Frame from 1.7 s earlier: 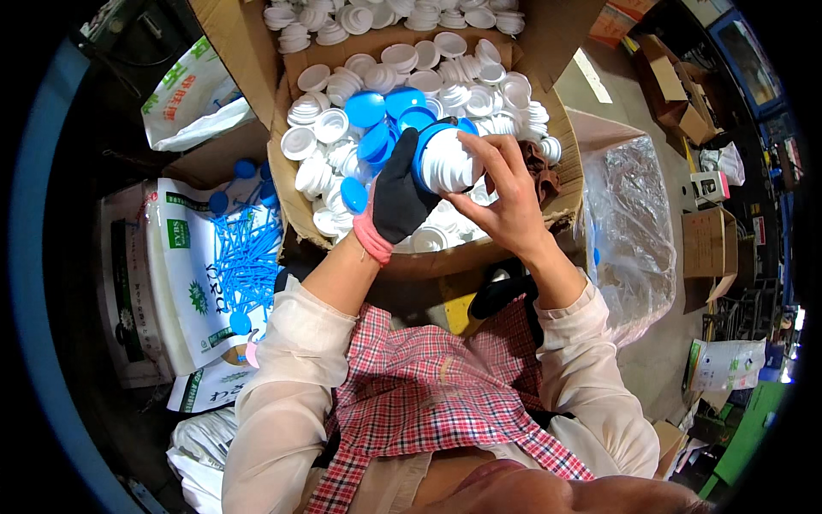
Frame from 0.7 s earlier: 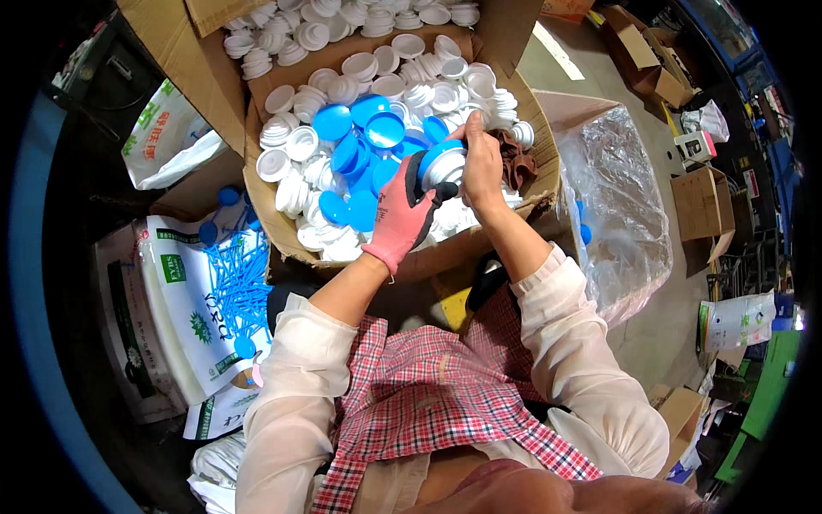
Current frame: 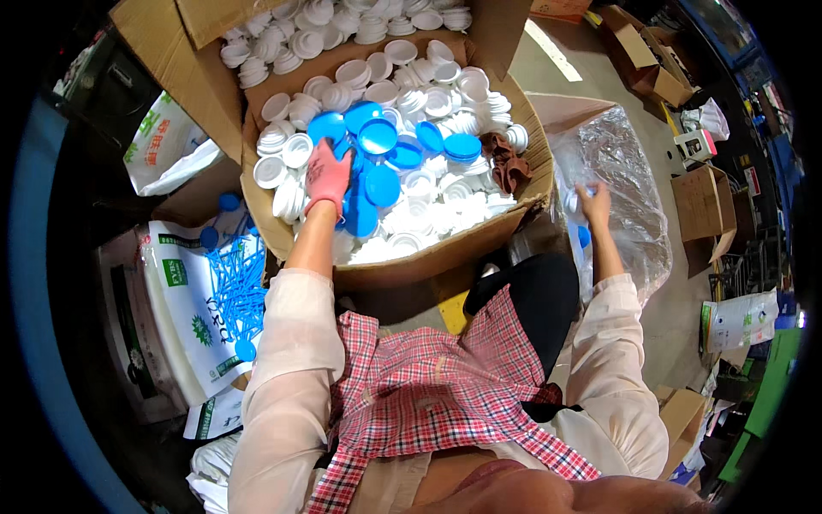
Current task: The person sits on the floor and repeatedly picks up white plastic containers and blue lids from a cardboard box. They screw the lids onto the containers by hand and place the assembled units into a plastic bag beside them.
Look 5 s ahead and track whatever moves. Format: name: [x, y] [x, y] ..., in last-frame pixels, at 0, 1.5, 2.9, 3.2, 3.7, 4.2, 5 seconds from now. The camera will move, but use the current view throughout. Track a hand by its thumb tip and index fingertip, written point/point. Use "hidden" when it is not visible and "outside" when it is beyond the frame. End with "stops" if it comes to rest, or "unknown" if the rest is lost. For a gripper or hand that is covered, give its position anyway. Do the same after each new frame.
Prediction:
blue plastic lid: [342, 152] [345, 150] [391, 166] [394, 159] [427, 172] [432, 183] [425, 187]
white ribbed plastic container: hidden [441, 151] [412, 172] [413, 169] [436, 184] [438, 195] [431, 197]
left hand: [349, 153]/[326, 142] [316, 137]/[347, 119] [425, 195]/[410, 139] [426, 191]/[411, 140] [427, 204]/[418, 165] [431, 211]/[422, 177] [430, 207]/[412, 180]
right hand: [570, 184]/[583, 184] [438, 178]/[445, 132] [424, 201]/[411, 150] [425, 201]/[412, 151] [453, 130]/[442, 154] [444, 130]/[444, 168] [438, 145]/[436, 172]

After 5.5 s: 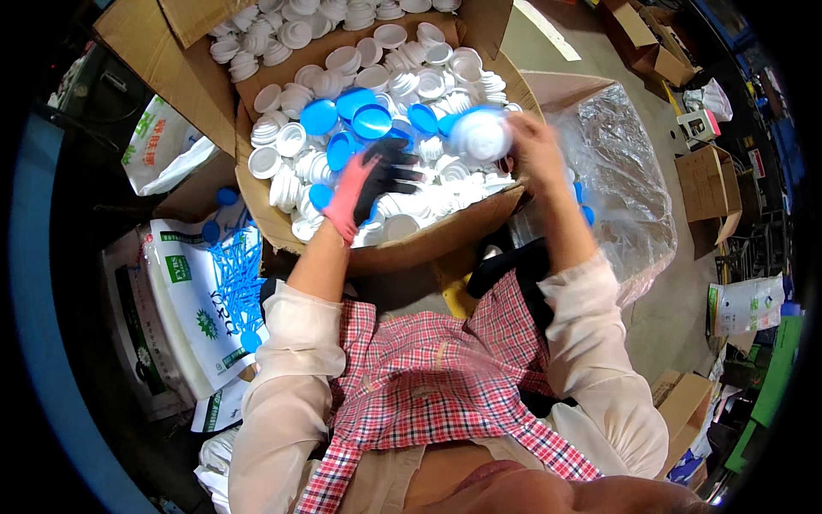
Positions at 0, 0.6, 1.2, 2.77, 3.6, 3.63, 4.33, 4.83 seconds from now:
blue plastic lid: hidden hidden [348, 177] [384, 151] [372, 145] stops
white ribbed plastic container: hidden hidden hidden [459, 117] [391, 156] [390, 156] [384, 162] [383, 164]
left hand: [378, 142]/[399, 142] [384, 178]/[381, 152] [378, 179]/[382, 157] [331, 120]/[408, 114] [329, 135]/[383, 113] [329, 135]/[382, 112] [337, 140]/[386, 120] [343, 145]/[385, 122]
right hand: [510, 126]/[502, 120] [535, 160]/[532, 152] [438, 166]/[440, 161] [468, 120]/[467, 92] [406, 186]/[397, 135] [406, 186]/[396, 136] [415, 184]/[383, 154] [417, 181]/[383, 155]

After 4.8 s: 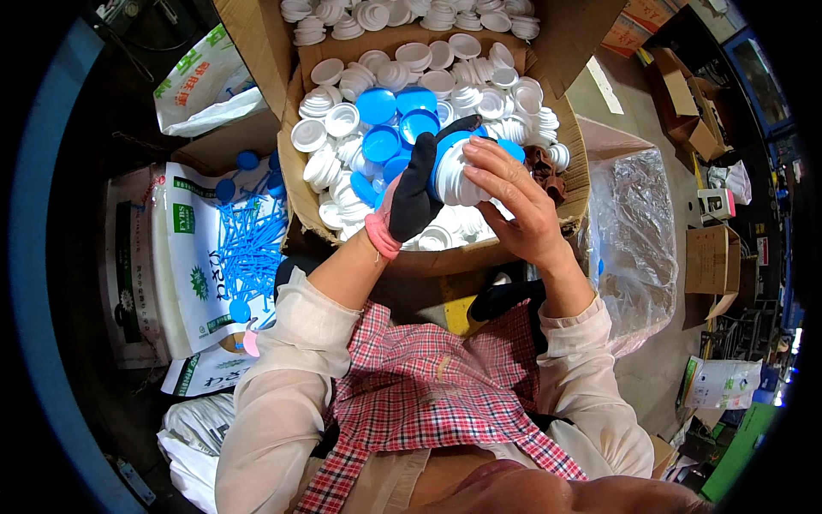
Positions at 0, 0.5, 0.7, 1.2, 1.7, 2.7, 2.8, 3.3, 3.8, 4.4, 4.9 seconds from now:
blue plastic lid: [446, 153] [463, 153] [474, 154] [468, 158] [480, 176] [492, 154] [498, 166] [500, 178] [601, 250] hidden hidden
white ribbed plastic container: [460, 175] [472, 172] [481, 169] [474, 170] [474, 165] [490, 173] [500, 185] [507, 199] hidden hidden hidden
blue plastic lid: [380, 144] [380, 144] [380, 144] [380, 144] [380, 144] [380, 144] [380, 144] [380, 144] [380, 141] [408, 147] [379, 130]
left hand: [419, 143]/[463, 133] [481, 193]/[468, 128] [470, 189]/[459, 149] [460, 184]/[445, 156] [453, 142]/[471, 160] [492, 199]/[461, 154] [493, 210]/[458, 156] [486, 223]/[472, 173] [403, 172]/[403, 149] [369, 118]/[406, 111] [319, 95]/[404, 89]
right hand: [483, 201]/[469, 168] [494, 153]/[482, 143] [512, 131]/[493, 146] [498, 125]/[477, 145] [503, 157]/[489, 159] [552, 149]/[511, 157] [559, 149]/[516, 160] [546, 142]/[520, 169] [613, 234]/[613, 246] [434, 174]/[435, 146] [448, 196]/[453, 180]

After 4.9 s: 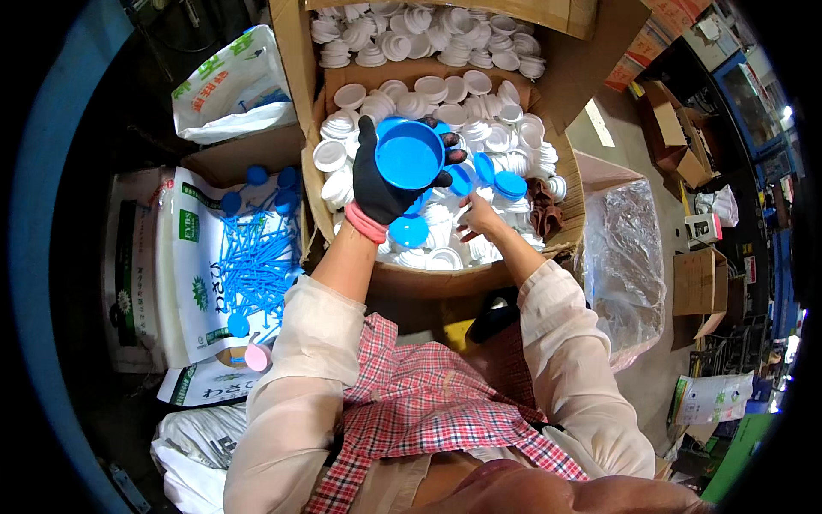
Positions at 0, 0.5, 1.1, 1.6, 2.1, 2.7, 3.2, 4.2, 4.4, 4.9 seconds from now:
blue plastic lid: [410, 155] [428, 163] [443, 173] [454, 189] [458, 193] [460, 193] [457, 192] [498, 193] [525, 188] [591, 279]
white ribbed plastic container: hidden [485, 178] [513, 187] [523, 180] [476, 200] [477, 201] [476, 200] [500, 207] [512, 200] hidden
left hand: [358, 118]/[437, 121] [396, 125]/[445, 135] [403, 129]/[465, 141] [421, 140]/[476, 161] [457, 173]/[480, 171] [455, 172]/[484, 168] [448, 159]/[480, 167] [482, 219]/[468, 182] [462, 190]/[458, 167] [411, 200]/[404, 174]
right hand: [454, 222]/[459, 207] [504, 189]/[499, 164] [534, 211]/[519, 163] [531, 206]/[541, 172] [477, 227]/[482, 181] [478, 230]/[487, 184] [477, 229]/[485, 185] [527, 162]/[510, 183] [524, 198]/[529, 182] [589, 261]/[598, 258]

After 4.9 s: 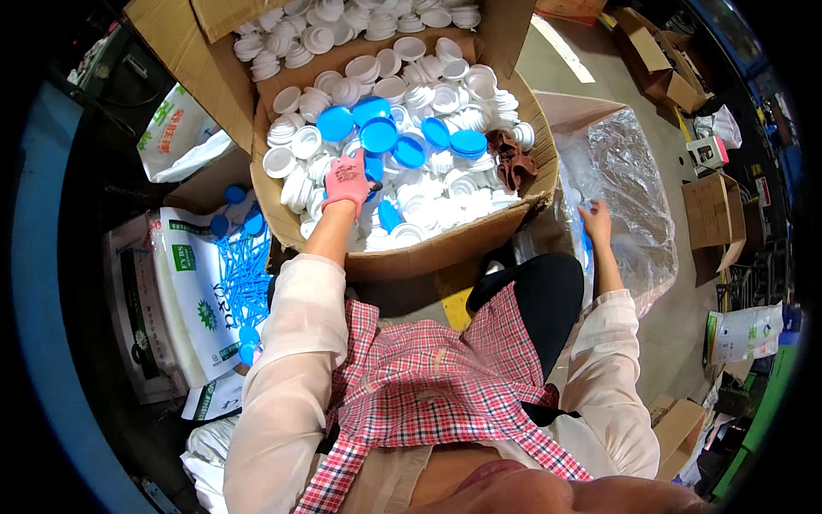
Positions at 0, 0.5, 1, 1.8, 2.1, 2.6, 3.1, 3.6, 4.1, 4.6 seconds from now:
blue plastic lid: [369, 188] [357, 151] [343, 145] [388, 168] [393, 148] [384, 152] [382, 150] [397, 147] [431, 157] [425, 146]
white ribbed plastic container: hidden hidden [420, 141] [416, 159] [415, 162] [409, 163] [410, 162] [418, 167] [441, 171] [436, 162]
left hand: [371, 183]/[359, 160] [348, 139]/[365, 118] [323, 141]/[360, 111] [388, 156]/[407, 132] [421, 175]/[408, 126] [403, 170]/[401, 132] [401, 167]/[404, 127] [426, 190]/[414, 131] [424, 189]/[406, 155] [438, 192]/[412, 144]
right hand: [581, 207]/[591, 202] [423, 190]/[418, 186] [435, 147]/[432, 123] [434, 184]/[423, 149] [418, 195]/[426, 136] [415, 196]/[417, 138] [420, 195]/[417, 138] [434, 159]/[431, 125] [465, 112]/[445, 142] [468, 114]/[441, 136]

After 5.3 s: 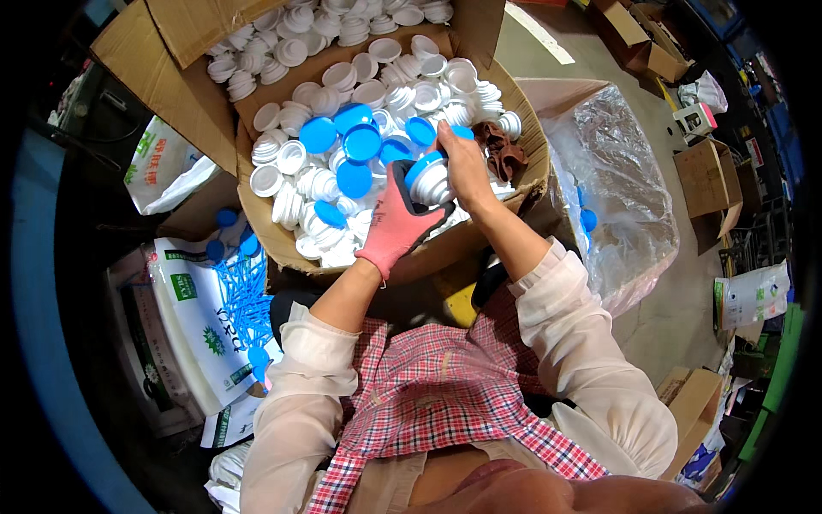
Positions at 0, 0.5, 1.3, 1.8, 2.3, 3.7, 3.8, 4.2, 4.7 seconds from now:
white ribbed plastic container: [433, 184] [418, 176] hidden hidden hidden hidden hidden hidden hidden
blue plastic lid: [330, 215] [330, 215] [319, 194] [308, 172] [352, 160] [351, 174] [347, 174] [348, 163] [407, 157]
white ribbed plastic container: hidden hidden hidden [402, 198] [427, 145] [386, 174] [385, 174] [389, 176] [422, 171]
left hand: [445, 209]/[406, 164] [434, 201]/[397, 159] [334, 222]/[333, 202] [295, 158]/[326, 134] [316, 139]/[362, 119] [333, 151]/[381, 127] [332, 153]/[381, 126] [371, 171]/[380, 131] [414, 195]/[394, 159]
right hand: [442, 123]/[435, 157] [423, 150]/[423, 163] [490, 171]/[491, 163] [416, 191]/[421, 184] [431, 177]/[429, 127] [402, 201]/[385, 151] [403, 202]/[385, 152] [407, 202]/[384, 156] [434, 122]/[421, 141]

